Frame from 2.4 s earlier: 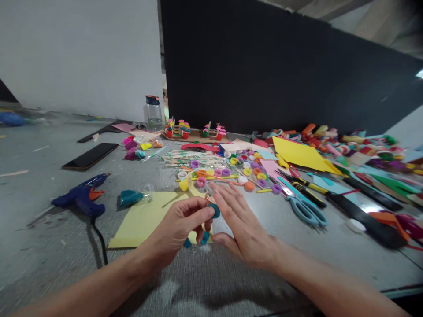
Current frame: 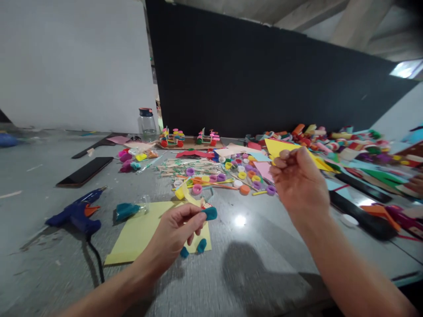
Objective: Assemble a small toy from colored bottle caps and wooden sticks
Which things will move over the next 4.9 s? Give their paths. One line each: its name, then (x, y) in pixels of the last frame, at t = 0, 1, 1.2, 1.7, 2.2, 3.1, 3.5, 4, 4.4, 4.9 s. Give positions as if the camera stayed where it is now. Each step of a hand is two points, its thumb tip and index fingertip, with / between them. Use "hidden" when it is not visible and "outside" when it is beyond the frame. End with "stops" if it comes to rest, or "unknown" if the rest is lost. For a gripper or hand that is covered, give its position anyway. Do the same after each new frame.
flattened teal clay piece: (210, 213) (214, 219) (213, 221) (209, 214) (208, 217) (208, 219) (214, 226) (214, 226) (217, 230) (219, 229)
left hand: (207, 213)/(205, 225) (212, 218)/(214, 223) (214, 220)/(213, 226) (208, 214)/(212, 222) (209, 216)/(211, 224) (210, 217)/(212, 225) (215, 222)/(213, 232) (214, 221)/(211, 238) (216, 222)/(213, 241) (216, 225)/(210, 242)
right hand: (294, 163)/(276, 174) (211, 228)/(209, 217) (211, 232)/(206, 216) (214, 232)/(203, 200) (213, 237)/(204, 199) (210, 250)/(201, 200) (210, 238)/(204, 218) (212, 238)/(203, 213) (211, 240)/(204, 218) (211, 238)/(205, 221)

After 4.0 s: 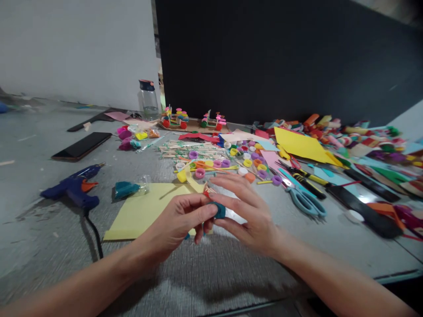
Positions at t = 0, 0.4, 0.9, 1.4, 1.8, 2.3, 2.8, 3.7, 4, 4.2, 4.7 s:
flattened teal clay piece: (219, 210) (222, 215) (224, 215) (223, 214) (224, 214) (221, 218) (220, 221) (221, 218) (222, 216) stops
left hand: (220, 206)/(215, 223) (222, 207)/(216, 226) (222, 210)/(213, 227) (220, 211)/(212, 227) (221, 211)/(215, 226) (223, 218)/(216, 230) (224, 221)/(213, 234) (223, 217)/(218, 226) (221, 213)/(218, 222) (221, 213)/(216, 224) (222, 212)/(215, 225)
right hand: (216, 223)/(209, 196) (216, 225)/(210, 201) (215, 223)/(210, 205) (215, 227)/(210, 202) (215, 223)/(211, 204) (212, 231)/(210, 208) (212, 234)/(210, 214) (213, 227)/(210, 209) (215, 224)/(213, 207) (215, 225)/(213, 208) (217, 222)/(215, 209)

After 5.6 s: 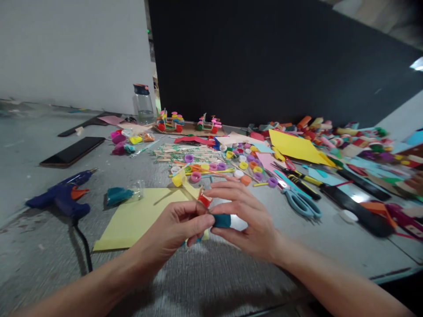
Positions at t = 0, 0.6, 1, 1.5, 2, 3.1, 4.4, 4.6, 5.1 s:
flattened teal clay piece: (221, 221) (221, 222) (219, 225) (219, 227) (218, 216) (213, 214) (216, 221) (217, 220) (215, 215)
left hand: (216, 217)/(205, 234) (218, 220)/(207, 235) (221, 226)/(217, 234) (221, 226)/(215, 236) (214, 214)/(206, 230) (213, 211)/(208, 224) (216, 218)/(212, 233) (217, 218)/(213, 230) (214, 211)/(208, 228)
right hand: (212, 229)/(211, 215) (212, 229)/(211, 216) (209, 234)/(207, 221) (209, 235)/(208, 221) (210, 227)/(210, 211) (210, 225)/(199, 200) (217, 239)/(201, 206) (214, 235)/(202, 210) (214, 230)/(201, 196)

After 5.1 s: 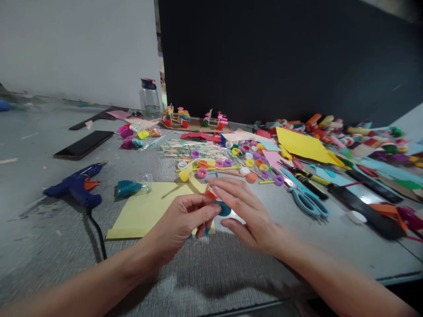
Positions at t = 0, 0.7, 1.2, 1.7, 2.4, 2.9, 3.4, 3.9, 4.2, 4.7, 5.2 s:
flattened teal clay piece: (224, 209) (223, 208) (225, 204) (255, 154) (225, 183) (224, 183) (229, 181) (222, 188) (220, 190) (219, 184) (216, 185)
bottle cap and stick toy: (197, 184) (197, 184) (197, 184) (201, 185) (205, 195) (205, 194) (207, 199) (206, 197) stops
left hand: (223, 205)/(217, 221) (222, 203)/(217, 219) (221, 200)/(219, 212) (213, 186)/(214, 177) (218, 196)/(218, 199) (216, 198)/(220, 200) (222, 207)/(220, 190) (222, 199)/(227, 197) (218, 201)/(226, 200) (221, 197)/(222, 203) (219, 198)/(224, 202)
right hand: (223, 223)/(211, 190) (217, 221)/(211, 188) (219, 213)/(215, 197) (262, 156)/(259, 154) (224, 186)/(223, 179) (223, 187)/(227, 182) (227, 184)/(232, 180) (220, 192)/(225, 187) (218, 194)/(222, 189) (226, 189)/(222, 186) (228, 184)/(229, 185)

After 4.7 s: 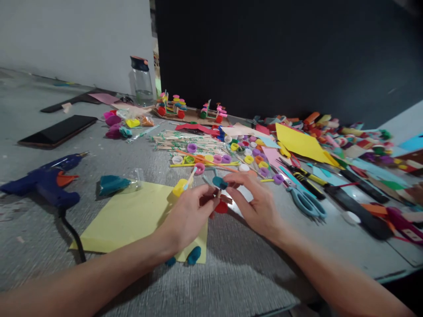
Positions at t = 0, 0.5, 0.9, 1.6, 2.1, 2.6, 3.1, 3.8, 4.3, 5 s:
flattened teal clay piece: (219, 183) (215, 184) (215, 189) (232, 182) (220, 191) (224, 188) (221, 192) (221, 192) (217, 194) (217, 193)
right hand: (228, 190)/(223, 186) (230, 184)/(230, 185) (215, 191)/(216, 185) (230, 181)/(227, 181) (225, 191)/(219, 189) (221, 193)/(226, 186) (219, 198)/(221, 193) (217, 198)/(219, 193) (224, 203)/(216, 193) (226, 202)/(216, 194)

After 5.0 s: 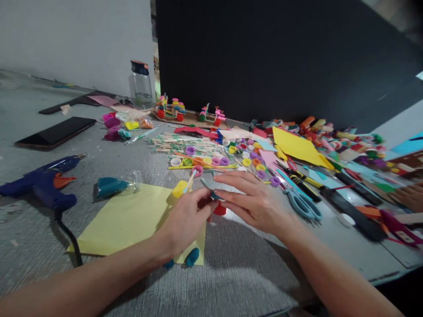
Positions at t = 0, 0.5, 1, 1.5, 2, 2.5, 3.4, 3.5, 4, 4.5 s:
left hand: (217, 201)/(217, 208) (217, 201)/(219, 207) (218, 201)/(220, 207) (219, 202)/(222, 207) (218, 202)/(219, 210) (218, 202)/(224, 207) (223, 196)/(223, 206) (223, 196)/(223, 207) (222, 195)/(221, 205) (220, 195)/(224, 202)
right hand: (224, 204)/(214, 196) (230, 202)/(216, 190) (229, 195)/(219, 191) (218, 185)/(230, 199) (220, 184)/(233, 199) (222, 184)/(230, 198) (220, 187)/(227, 196) (223, 184)/(227, 194) (228, 211)/(213, 183) (220, 202)/(213, 190)

